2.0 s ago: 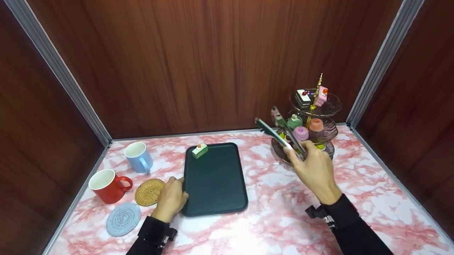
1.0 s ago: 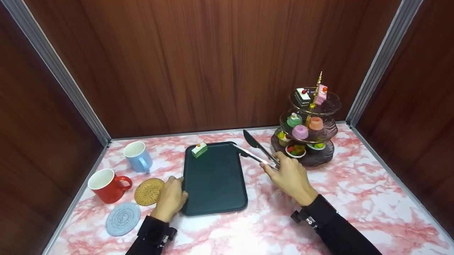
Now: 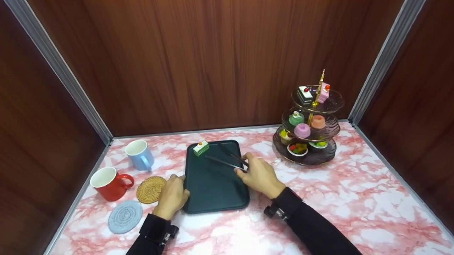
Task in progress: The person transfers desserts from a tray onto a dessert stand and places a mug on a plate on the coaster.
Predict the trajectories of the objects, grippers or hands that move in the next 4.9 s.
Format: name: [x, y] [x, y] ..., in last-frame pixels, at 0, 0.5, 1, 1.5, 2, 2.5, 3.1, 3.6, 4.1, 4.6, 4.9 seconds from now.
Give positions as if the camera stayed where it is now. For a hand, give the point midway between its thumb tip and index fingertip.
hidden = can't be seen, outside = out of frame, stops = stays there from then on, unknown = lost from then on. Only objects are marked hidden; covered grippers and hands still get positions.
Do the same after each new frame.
metal tongs with black tips: [228, 159] [218, 159] [214, 156] [213, 155] [219, 157] [226, 157] [234, 158] [249, 154] [267, 148] [284, 137] [290, 133]
green layered cake slice: [201, 148] [201, 148] [201, 148] [202, 147] [206, 148] [212, 149] [216, 147] [230, 142] [246, 134] [264, 116] [269, 112]
right hand: [242, 162] [232, 161] [228, 158] [227, 156] [231, 158] [239, 160] [247, 161] [263, 158] [280, 153] [297, 142] [302, 139]

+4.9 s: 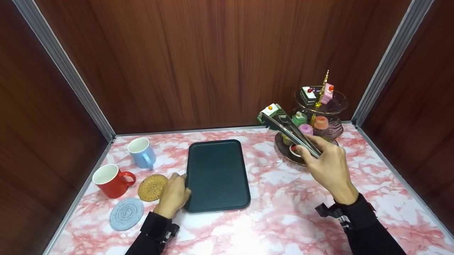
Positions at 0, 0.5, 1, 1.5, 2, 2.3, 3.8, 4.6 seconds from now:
metal tongs with black tips: [292, 133] [307, 125] [323, 122] [340, 119] [346, 117] [349, 117] [334, 116] [310, 124]
green layered cake slice: [272, 112] [289, 100] [304, 95] [323, 93] [328, 94] [330, 95] [324, 105] [324, 105]
right hand: [305, 140] [319, 132] [333, 130] [352, 127] [358, 123] [360, 123] [345, 123] [321, 130]

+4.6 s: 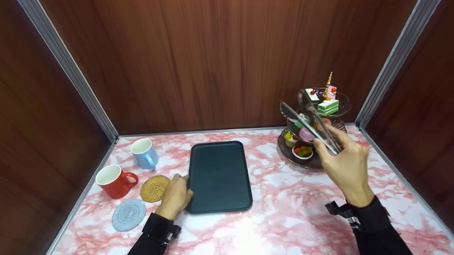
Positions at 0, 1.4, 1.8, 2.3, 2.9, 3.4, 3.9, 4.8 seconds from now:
metal tongs with black tips: [313, 126] [274, 146] [265, 151] [257, 156] [240, 160] [230, 162] stops
right hand: [324, 132] [286, 149] [279, 154] [268, 160] [252, 162] [245, 164] [247, 167] [249, 166]

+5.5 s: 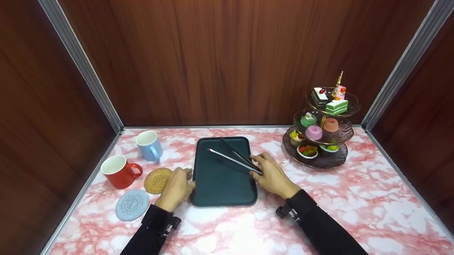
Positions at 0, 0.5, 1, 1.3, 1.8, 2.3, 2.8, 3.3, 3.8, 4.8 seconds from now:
round woven straw coaster: [158, 181] [158, 181] [161, 179] [161, 180] [163, 184] [167, 189] [173, 196] [177, 203] [179, 212] [194, 224]
left hand: [196, 175] [183, 175] [173, 176] [172, 178] [172, 179] [175, 186] [181, 191] [185, 197] [185, 203] [193, 212]
right hand: [254, 162] [250, 162] [244, 165] [239, 169] [231, 174] [224, 183] [220, 189] [211, 199] [204, 213] [209, 227]

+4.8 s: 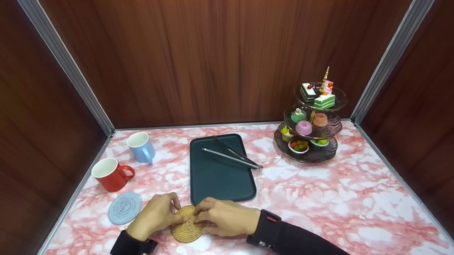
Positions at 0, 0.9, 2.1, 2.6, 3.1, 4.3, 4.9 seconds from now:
round woven straw coaster: [187, 223] [211, 222] [229, 220] [236, 219] [243, 218] [266, 209] [278, 200]
left hand: [186, 211] [207, 213] [224, 212] [230, 212] [238, 213] [260, 210] [264, 208]
right hand: [203, 225] [225, 220] [239, 217] [245, 216] [252, 215] [272, 204] [284, 196]

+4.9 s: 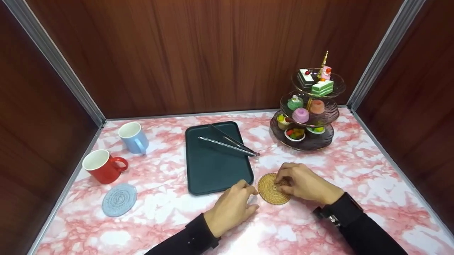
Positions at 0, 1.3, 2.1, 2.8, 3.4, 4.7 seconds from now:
round woven straw coaster: [275, 188] [301, 169] [318, 166] [318, 167] hidden [324, 168]
left hand: [260, 197] [229, 179] [193, 153] [163, 137] [150, 129] [133, 126]
right hand: [281, 184] [305, 164] [321, 160] [318, 155] [306, 149] [279, 146]

